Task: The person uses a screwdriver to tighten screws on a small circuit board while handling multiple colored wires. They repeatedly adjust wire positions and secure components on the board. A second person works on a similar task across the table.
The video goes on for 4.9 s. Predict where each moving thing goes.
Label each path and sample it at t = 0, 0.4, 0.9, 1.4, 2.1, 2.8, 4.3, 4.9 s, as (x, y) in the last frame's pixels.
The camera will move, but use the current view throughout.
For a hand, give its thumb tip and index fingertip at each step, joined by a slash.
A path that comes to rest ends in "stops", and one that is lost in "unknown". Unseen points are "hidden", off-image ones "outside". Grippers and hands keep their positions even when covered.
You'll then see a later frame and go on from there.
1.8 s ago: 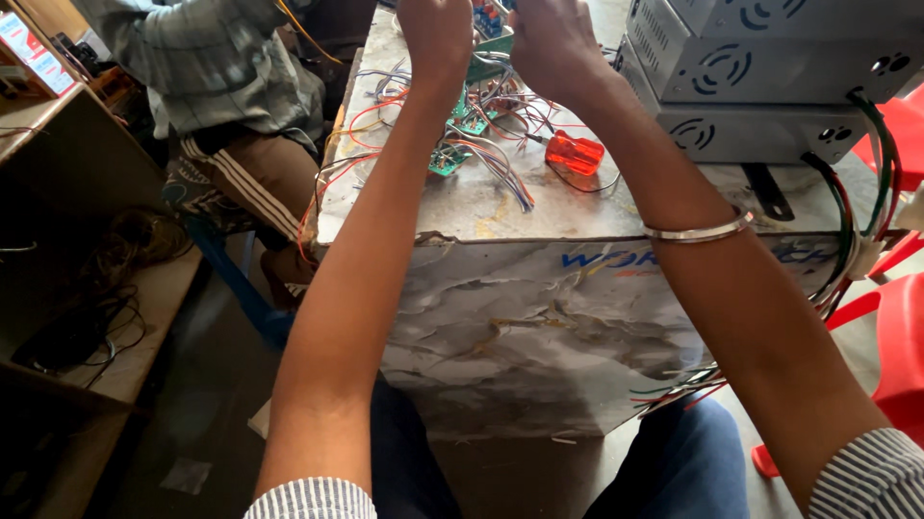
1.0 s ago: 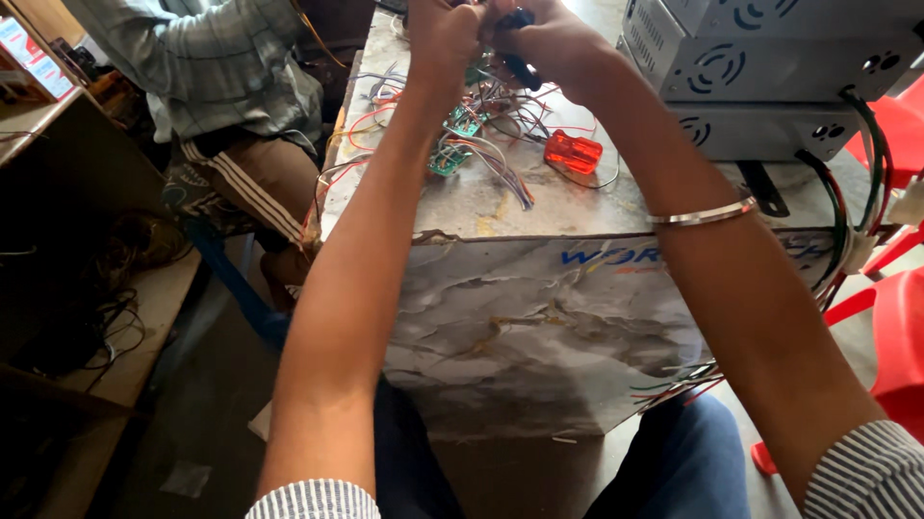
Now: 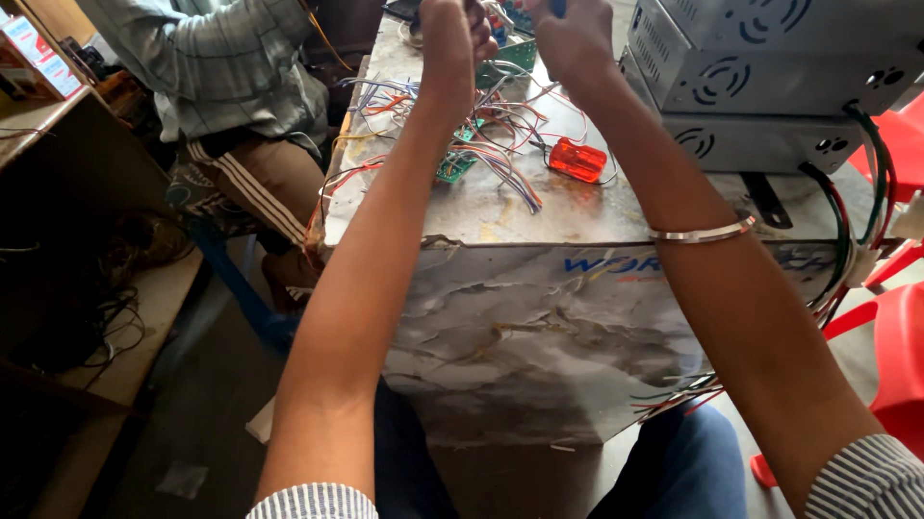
blue-handled wire cutter: (557, 7) (534, 10) (551, 5) (548, 1) outside outside outside (507, 8)
left hand: outside/(469, 10) outside outside/(500, 14) outside/(512, 25) (509, 10)/outside (496, 11)/outside outside outside
right hand: outside/(534, 12) (517, 13)/outside (522, 9)/(521, 3) outside/(514, 8) outside/(518, 3) outside (515, 28)/(515, 15) (512, 36)/(511, 13)

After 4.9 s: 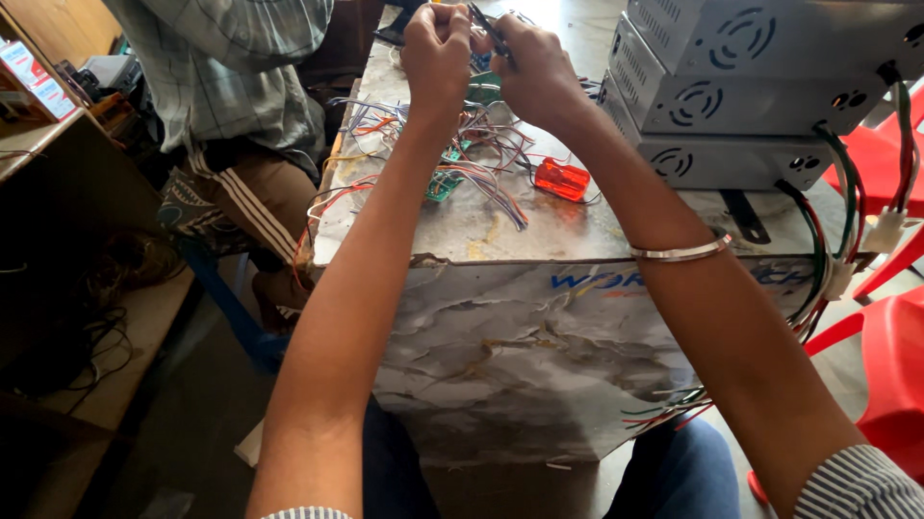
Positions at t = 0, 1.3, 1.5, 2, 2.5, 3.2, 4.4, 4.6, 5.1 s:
blue-handled wire cutter: (492, 35) (492, 33) (491, 34) (501, 28) (512, 65) (506, 76) (533, 10) (523, 12) (522, 22)
left hand: (461, 7)/(463, 22) (463, 17)/(468, 24) (463, 16)/(467, 23) (488, 17)/(479, 40) (509, 44)/(469, 51) (506, 44)/(476, 46) (485, 21)/(470, 9) (490, 13)/(478, 7) (488, 16)/(477, 13)
right hand: (498, 60)/(496, 39) (501, 61)/(510, 45) (505, 61)/(510, 44) (494, 64)/(513, 54) (487, 78)/(490, 66) (490, 73)/(490, 76) (518, 24)/(519, 16) (511, 28)/(510, 20) (517, 45)/(521, 38)

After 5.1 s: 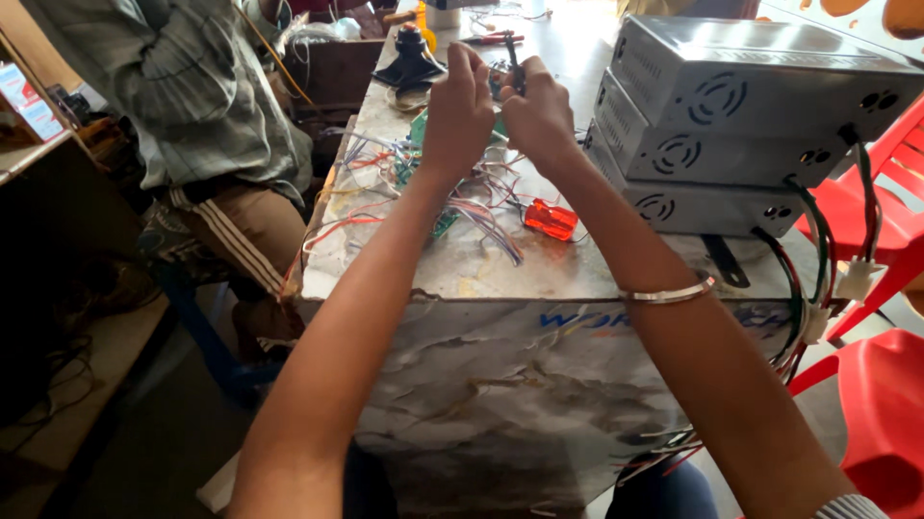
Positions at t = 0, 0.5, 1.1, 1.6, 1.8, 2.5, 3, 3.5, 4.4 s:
blue-handled wire cutter: (515, 69) (514, 70) (527, 56) (517, 57) (514, 60) (505, 60) (497, 69) (496, 68) (488, 79)
left hand: (484, 63)/(474, 60) (491, 71)/(479, 82) (494, 73)/(481, 88) (499, 73)/(484, 71) (499, 72)/(480, 57) (497, 58)/(481, 57) (477, 64)/(470, 62) (471, 62)/(461, 60) (475, 68)/(460, 49)
right hand: (511, 90)/(515, 84) (504, 98)/(510, 37) (518, 77)/(524, 38) (509, 80)/(505, 37) (510, 80)/(503, 32) (501, 80)/(505, 63) (492, 80)/(501, 80) (494, 83)/(502, 78) (499, 107)/(493, 67)

